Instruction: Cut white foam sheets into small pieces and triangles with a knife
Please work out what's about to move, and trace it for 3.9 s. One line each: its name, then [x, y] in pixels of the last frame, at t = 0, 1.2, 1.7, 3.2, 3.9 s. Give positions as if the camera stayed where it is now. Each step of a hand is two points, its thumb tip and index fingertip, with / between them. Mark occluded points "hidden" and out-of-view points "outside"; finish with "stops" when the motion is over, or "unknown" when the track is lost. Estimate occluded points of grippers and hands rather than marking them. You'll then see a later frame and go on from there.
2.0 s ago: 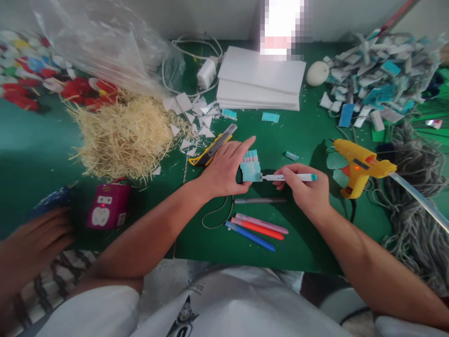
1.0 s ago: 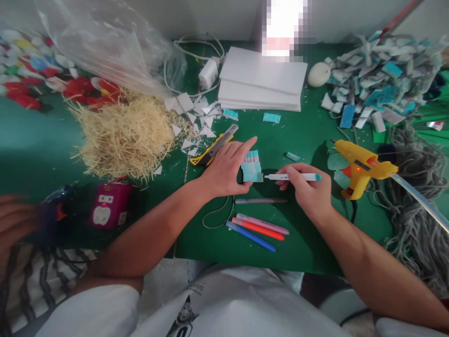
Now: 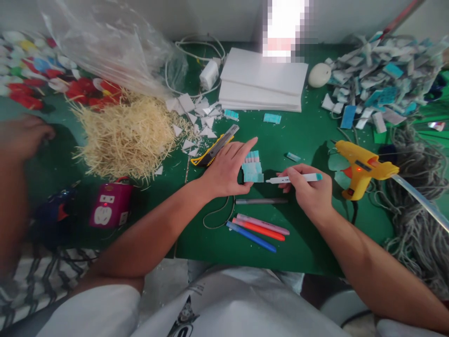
white marker with teal end: [294, 179] [288, 172] [291, 172] [303, 155] [284, 179]
translucent teal marker cap: [293, 157] [293, 157] [293, 157] [278, 168] [245, 161]
left hand: [245, 180]/[258, 140] [246, 179]/[257, 140] [245, 179]/[257, 142] [251, 175]/[261, 165] [242, 155]/[242, 157]
right hand: [280, 168]/[280, 179] [274, 165]/[274, 170] [281, 163]/[278, 170] [282, 171]/[278, 167] [284, 195]/[267, 203]

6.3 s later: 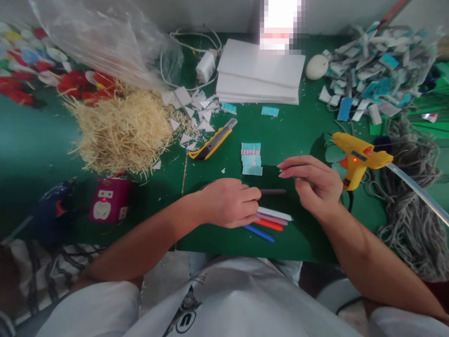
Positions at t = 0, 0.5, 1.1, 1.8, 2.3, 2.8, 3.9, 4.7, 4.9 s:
grey pen: [265, 191] [265, 191] [260, 189] [263, 184] [269, 189] [273, 187] [320, 173] [294, 170] [292, 172]
translucent grey pen cap: hidden hidden [243, 189] [252, 186] [256, 191] [256, 188] [252, 185] stops
left hand: [260, 214]/[245, 211] [247, 200]/[237, 202] [239, 188]/[232, 189] [258, 186]/[256, 183] [263, 192]/[259, 193] [259, 187]/[257, 188] [251, 174]/[256, 144] [249, 176]/[258, 134] [248, 174]/[258, 136]
right hand: [295, 176]/[278, 182] [294, 173]/[278, 177] [260, 192]/[263, 186] [263, 186]/[255, 180] [260, 191]/[268, 197] [256, 187]/[270, 194] [307, 172]/[307, 159] [279, 162]/[278, 162] [271, 162]/[275, 165]

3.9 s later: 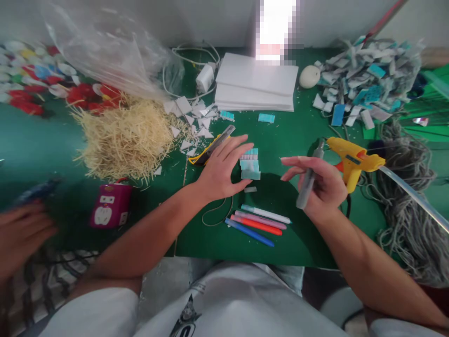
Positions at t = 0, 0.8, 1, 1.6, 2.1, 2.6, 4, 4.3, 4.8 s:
grey pen: [310, 176] [289, 174] [287, 175] [283, 172] [282, 173] [281, 172] [278, 174] stops
left hand: [249, 179]/[253, 149] [248, 180]/[255, 140] stops
right hand: [301, 175]/[300, 163] [274, 166]/[275, 166] [267, 167]/[272, 169] [266, 164]/[270, 172] [265, 164]/[270, 173] [267, 166]/[269, 173] [261, 167]/[265, 174] stops

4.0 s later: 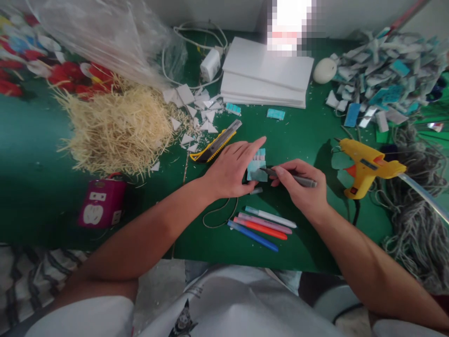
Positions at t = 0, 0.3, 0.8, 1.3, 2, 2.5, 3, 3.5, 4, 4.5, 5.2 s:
grey pen: [289, 177] [286, 177] [286, 177] [288, 173] [285, 175] [283, 175] [281, 175] [280, 175] [280, 175] [276, 176] [296, 174]
right hand: [271, 168]/[273, 175] [269, 170]/[271, 174] [268, 170]/[271, 175] [269, 164]/[274, 172] [265, 163]/[271, 173] [266, 167]/[269, 174] [265, 166]/[268, 173] [265, 166]/[266, 174] [264, 166]/[266, 174] [262, 167]/[264, 174] [280, 157]/[282, 171]

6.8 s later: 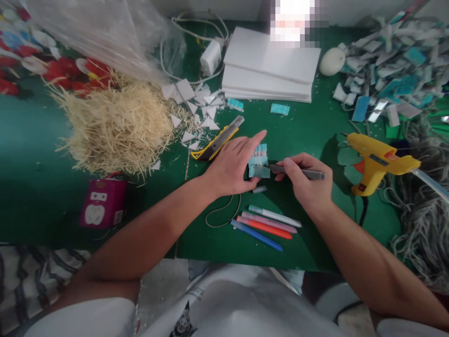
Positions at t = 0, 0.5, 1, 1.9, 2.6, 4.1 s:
grey pen: [295, 171] [294, 171] [281, 171] [279, 170] [291, 170] [315, 157]
left hand: [253, 174]/[268, 133] [253, 175]/[268, 133] [252, 175]/[267, 133] [253, 175]/[269, 133] [253, 175]/[268, 133] [263, 186]/[265, 167]
right hand: [280, 159]/[280, 169] [278, 160]/[278, 170] [264, 163]/[267, 171] [260, 161]/[264, 167] [275, 158]/[276, 169] [301, 142]/[297, 148]

